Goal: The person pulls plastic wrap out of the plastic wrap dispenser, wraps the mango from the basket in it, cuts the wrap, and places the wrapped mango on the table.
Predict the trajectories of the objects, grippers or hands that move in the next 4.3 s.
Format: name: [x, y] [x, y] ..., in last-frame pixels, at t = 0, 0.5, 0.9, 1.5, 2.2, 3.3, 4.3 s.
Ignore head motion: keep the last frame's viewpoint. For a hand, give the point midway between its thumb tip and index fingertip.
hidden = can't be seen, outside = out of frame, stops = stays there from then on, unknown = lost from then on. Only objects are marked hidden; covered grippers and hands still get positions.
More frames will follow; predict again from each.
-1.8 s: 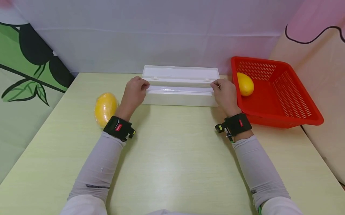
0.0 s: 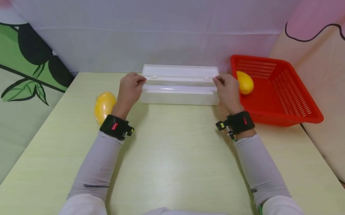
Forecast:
left hand: [140, 80] [139, 79] [139, 78] [139, 77] [138, 75] [136, 73] [134, 70]
right hand: [209, 78] [210, 77] [210, 77] [211, 75] [211, 74] [213, 70] [215, 67]

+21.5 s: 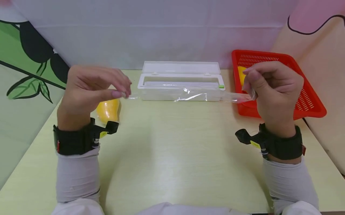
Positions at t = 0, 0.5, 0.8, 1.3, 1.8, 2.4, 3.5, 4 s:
clear plastic wrap sheet: [184, 93] [178, 118] [179, 123] [180, 126] [181, 127] [181, 129] stops
left hand: [117, 94] [131, 146] [139, 156] [140, 161] [145, 164] [147, 165] [148, 99] [147, 87]
right hand: [243, 73] [207, 143] [204, 154] [201, 159] [204, 161] [206, 164] [212, 125] [242, 67]

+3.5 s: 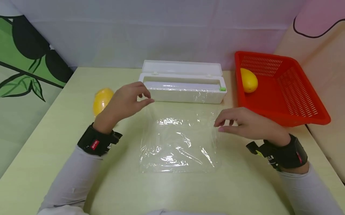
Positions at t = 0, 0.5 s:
left hand: [147, 101] [146, 87]
right hand: [213, 130] [247, 70]

